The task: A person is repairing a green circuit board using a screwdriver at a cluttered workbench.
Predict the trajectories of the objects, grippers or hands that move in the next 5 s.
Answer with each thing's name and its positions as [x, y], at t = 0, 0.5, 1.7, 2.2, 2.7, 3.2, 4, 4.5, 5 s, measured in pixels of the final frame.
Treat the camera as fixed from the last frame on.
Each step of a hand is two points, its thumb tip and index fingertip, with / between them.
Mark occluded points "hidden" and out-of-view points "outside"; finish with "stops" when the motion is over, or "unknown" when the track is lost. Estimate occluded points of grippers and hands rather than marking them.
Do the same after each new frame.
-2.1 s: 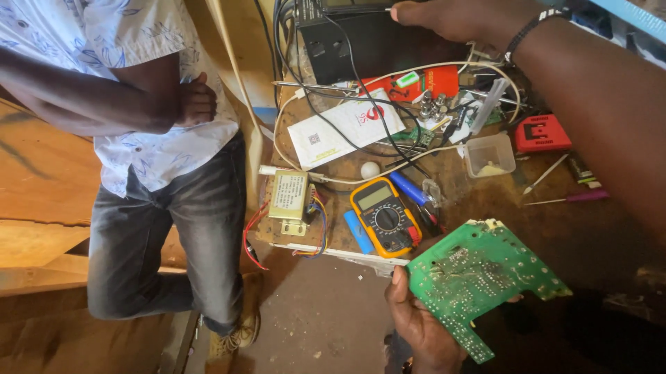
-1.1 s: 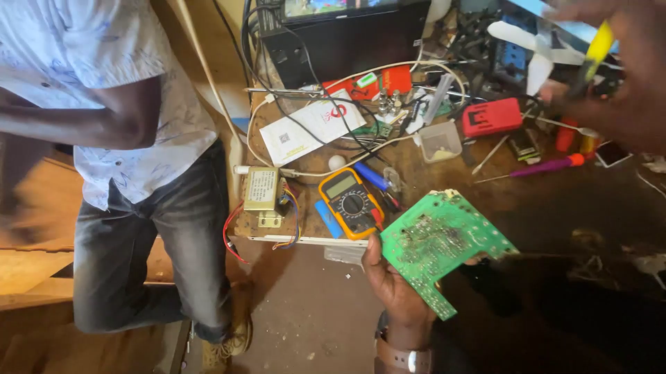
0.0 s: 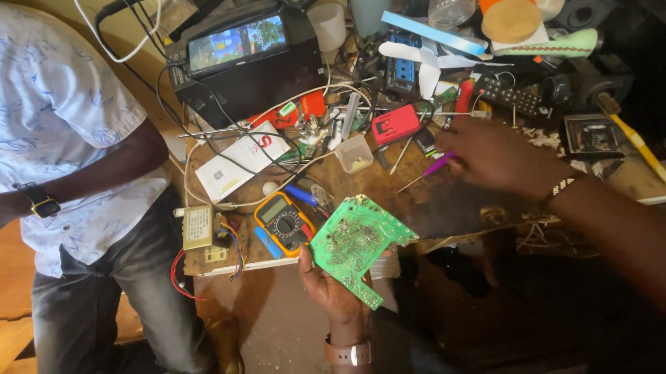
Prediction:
green circuit board: [356, 242] [358, 241] [378, 245] [383, 243] [384, 243] [385, 242] stops
yellow and black screwdriver: [505, 137] [524, 140] stops
black tweezers: hidden hidden [553, 60] [485, 128] [405, 209] stops
left hand: [304, 250]/[322, 221] [305, 248]/[317, 218] [322, 246]/[355, 222] [328, 245]/[359, 222] [330, 243]/[365, 223] [332, 243]/[364, 223] [336, 242]/[367, 223] [339, 239]/[372, 218] [339, 240]/[373, 221]
right hand: [454, 163]/[452, 158] [492, 131]/[483, 111] [552, 75]/[553, 62] [454, 193]/[408, 176] [430, 204]/[401, 200] [420, 220]/[401, 205] [416, 219]/[400, 204] stops

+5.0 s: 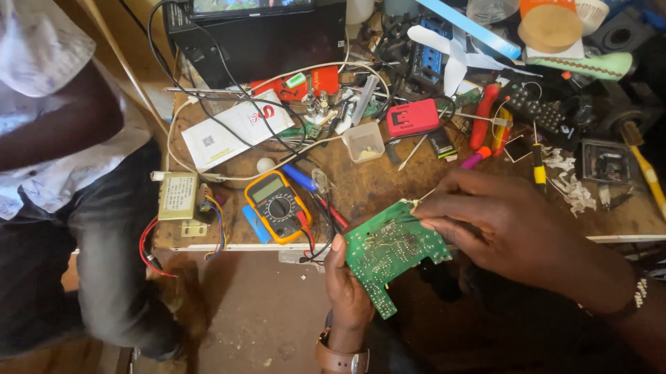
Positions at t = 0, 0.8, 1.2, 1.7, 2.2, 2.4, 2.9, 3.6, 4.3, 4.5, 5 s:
left hand: [338, 236]/[377, 221] [338, 237]/[375, 219] [339, 238]/[371, 219] [338, 239]/[372, 223] [338, 240]/[372, 223] [337, 241]/[369, 227] [338, 242]/[361, 231] [338, 239]/[375, 223] stops

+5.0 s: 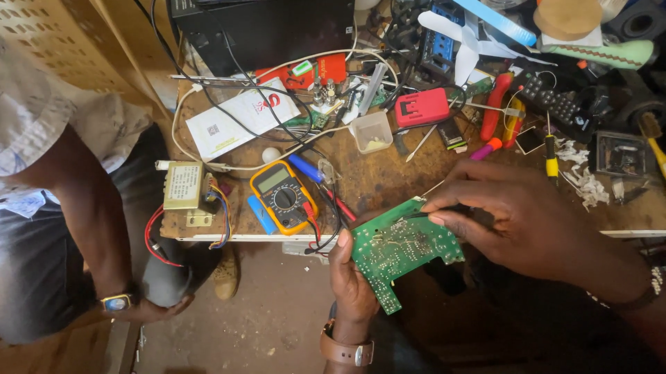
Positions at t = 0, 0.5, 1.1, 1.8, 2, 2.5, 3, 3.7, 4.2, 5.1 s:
green circuit board: [403, 243] [402, 244] [402, 244] [410, 256] [408, 254] [417, 252] [412, 247] stops
black tweezers: [427, 215] [427, 216] [440, 197] [424, 206] [422, 209] [431, 197] [463, 230] [453, 232] [470, 233] [488, 190]
left hand: [345, 232]/[384, 217] [345, 232]/[385, 215] [344, 232]/[382, 216] [356, 237]/[397, 223] [356, 238]/[392, 223] [357, 228]/[397, 216] [350, 228]/[401, 215] [348, 227]/[394, 212] [347, 226]/[396, 211] [337, 232]/[389, 217]
right hand: [434, 223]/[424, 214] [436, 220]/[425, 216] [441, 207]/[424, 193] [419, 242]/[402, 205] [421, 254]/[402, 211] [424, 224]/[413, 195] [440, 265]/[436, 232] [431, 250]/[432, 235] [456, 243]/[438, 237] [461, 201]/[452, 192]

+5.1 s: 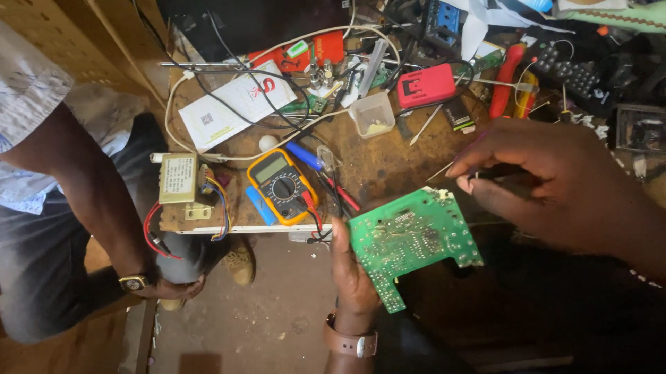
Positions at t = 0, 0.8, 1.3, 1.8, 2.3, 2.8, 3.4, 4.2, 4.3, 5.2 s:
green circuit board: [410, 238] [399, 219] [382, 204] [413, 204] [412, 209] stops
black tweezers: [494, 173] [491, 175] [481, 174] [510, 163] [507, 169] stops
left hand: [335, 222]/[389, 205] [336, 229]/[358, 206] [316, 222]/[341, 169] [344, 231]/[378, 187] [356, 233]/[374, 184] stops
right hand: [465, 187]/[455, 177] [466, 191]/[452, 178] [451, 218]/[440, 170] [474, 190]/[462, 145] [464, 186]/[459, 148] stops

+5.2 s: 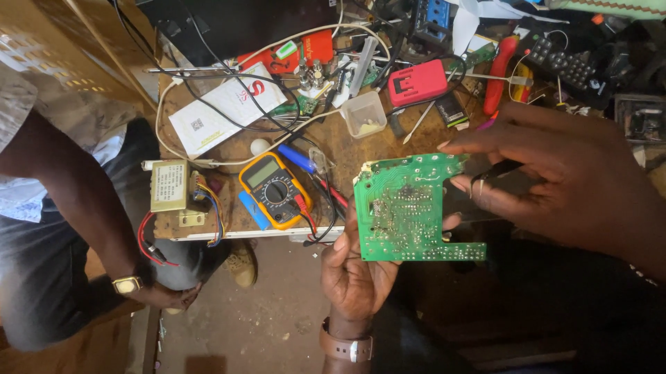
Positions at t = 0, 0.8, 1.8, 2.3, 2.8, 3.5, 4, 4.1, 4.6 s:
green circuit board: [403, 210] [403, 209] [402, 207] [402, 207] [401, 208] [405, 197] [372, 229] [372, 235] [385, 240]
black tweezers: [501, 169] [500, 169] [498, 169] [498, 169] [498, 170] [487, 186] [485, 188] [492, 194] [467, 213]
left hand: [344, 237]/[364, 183] [343, 234]/[364, 181] [342, 233]/[365, 183] [341, 234]/[365, 182] [342, 233]/[365, 180] [413, 233]/[362, 172] [344, 252]/[425, 214] [337, 255]/[436, 220] [342, 244]/[424, 201]
right hand: [461, 186]/[448, 145] [462, 188]/[447, 149] [457, 186]/[443, 147] [459, 187]/[442, 147] [459, 189]/[443, 147] [454, 196]/[457, 159] [463, 248]/[443, 160] [469, 216]/[449, 169] [457, 214]/[434, 194]

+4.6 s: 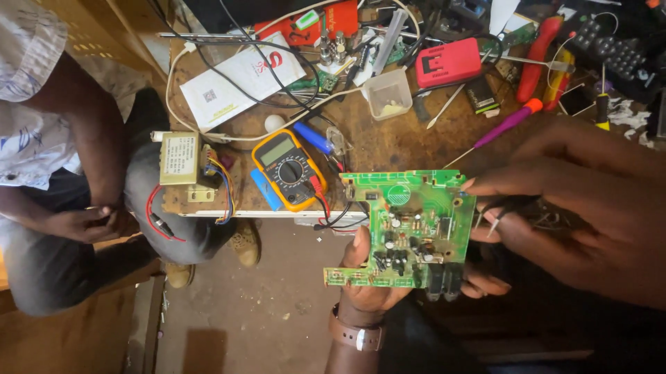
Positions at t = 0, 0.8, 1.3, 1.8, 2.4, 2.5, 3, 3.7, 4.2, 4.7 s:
green circuit board: [410, 229] [417, 215] stops
black tweezers: [510, 205] [499, 190] [500, 189] stops
left hand: [362, 230]/[449, 190] [370, 216]/[456, 177] [368, 223]/[455, 176] stops
right hand: [497, 205]/[473, 182] [486, 197]/[470, 180] [488, 196]/[468, 179] [487, 197]/[466, 180] [493, 196]/[470, 175] [492, 193]/[470, 171] [495, 190]/[472, 169] [495, 188]/[472, 169] [495, 192]/[472, 170] [494, 194]/[470, 170]

